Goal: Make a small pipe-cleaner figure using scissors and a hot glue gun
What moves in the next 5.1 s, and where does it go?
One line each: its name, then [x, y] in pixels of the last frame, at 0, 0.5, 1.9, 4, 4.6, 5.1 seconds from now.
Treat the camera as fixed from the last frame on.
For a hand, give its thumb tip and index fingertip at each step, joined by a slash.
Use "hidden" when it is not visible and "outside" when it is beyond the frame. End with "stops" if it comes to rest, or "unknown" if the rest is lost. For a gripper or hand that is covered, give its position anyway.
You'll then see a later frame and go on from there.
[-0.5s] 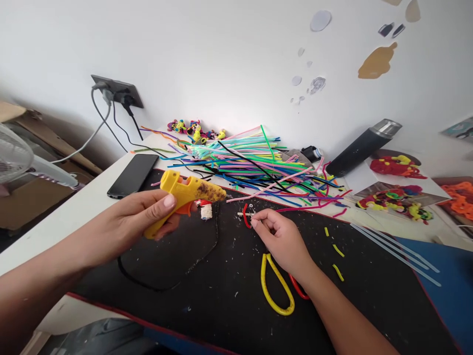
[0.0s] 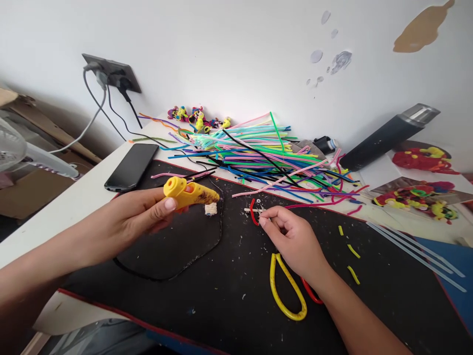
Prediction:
yellow hot glue gun: [187, 192] [179, 192] [181, 193] [153, 159] [176, 164] [172, 167]
left hand: [185, 205]/[173, 221] [171, 205]/[163, 217] [181, 204]/[166, 216] [156, 163]/[150, 181] [172, 160]/[162, 149] [184, 179]/[185, 168]
right hand: [262, 219]/[261, 226] [261, 221]/[260, 226] [260, 222]/[258, 227] [259, 225]/[256, 230] [257, 222]/[255, 226] [250, 227]/[249, 228]

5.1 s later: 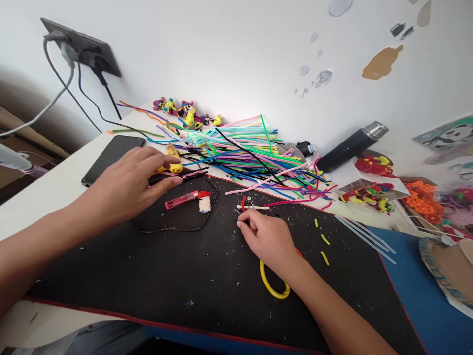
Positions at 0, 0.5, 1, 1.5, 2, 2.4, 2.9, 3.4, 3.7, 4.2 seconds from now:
left hand: [181, 177]/[179, 166] [200, 205]/[200, 183] [204, 210]/[206, 195] stops
right hand: [241, 223]/[240, 223] [244, 220]/[242, 224] [230, 206]/[228, 209] [220, 199]/[219, 204] [217, 200]/[216, 205] [216, 200]/[215, 204] [215, 200]/[214, 204] [218, 201]/[213, 204] [216, 203]/[206, 202] [216, 204]/[204, 202]

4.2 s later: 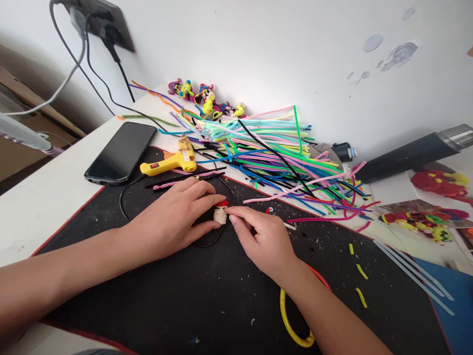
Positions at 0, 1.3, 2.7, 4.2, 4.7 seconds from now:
left hand: [219, 221]/[226, 201] [219, 221]/[226, 201] [216, 209]/[223, 192] outside [205, 199]/[210, 202]
right hand: [234, 217]/[220, 213] [236, 216]/[224, 211] [241, 212]/[231, 210] [226, 230]/[214, 222] [227, 229]/[216, 221]

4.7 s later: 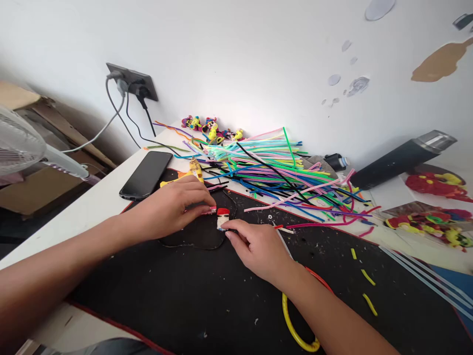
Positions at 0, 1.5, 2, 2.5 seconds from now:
left hand: [210, 206]/[214, 210] [217, 233]/[211, 232] unknown
right hand: [230, 233]/[220, 227] [234, 227]/[226, 226] [237, 224]/[230, 223] [238, 222]/[231, 223]

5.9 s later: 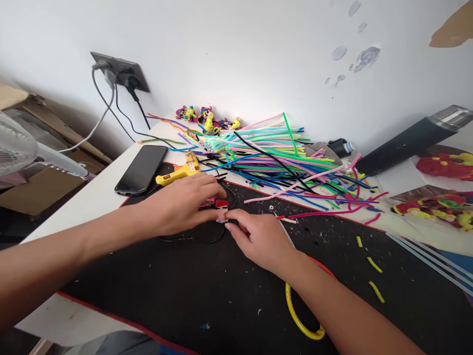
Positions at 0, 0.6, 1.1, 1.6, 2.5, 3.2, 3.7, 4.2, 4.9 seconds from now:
right hand: [229, 225]/[221, 219] [235, 216]/[228, 214] [234, 218]/[227, 210] [235, 216]/[228, 210] [234, 216]/[228, 210] [231, 221]/[221, 215] stops

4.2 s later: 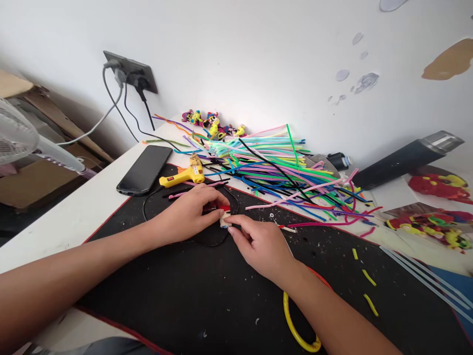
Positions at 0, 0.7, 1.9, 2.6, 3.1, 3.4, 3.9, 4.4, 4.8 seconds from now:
left hand: [226, 210]/[226, 210] [226, 209]/[226, 209] [199, 175]/[193, 181] [207, 177]/[205, 182] [234, 210]/[230, 208] [234, 213]/[232, 213] [233, 213]/[231, 212] [235, 212]/[231, 209] [235, 200]/[229, 204]
right hand: [232, 228]/[223, 220] [231, 228]/[222, 221] [264, 213]/[254, 208] [259, 209]/[250, 206] [261, 207]/[250, 205] [258, 208]/[247, 207] [257, 226]/[245, 223] [256, 230]/[245, 227] [254, 232]/[243, 229]

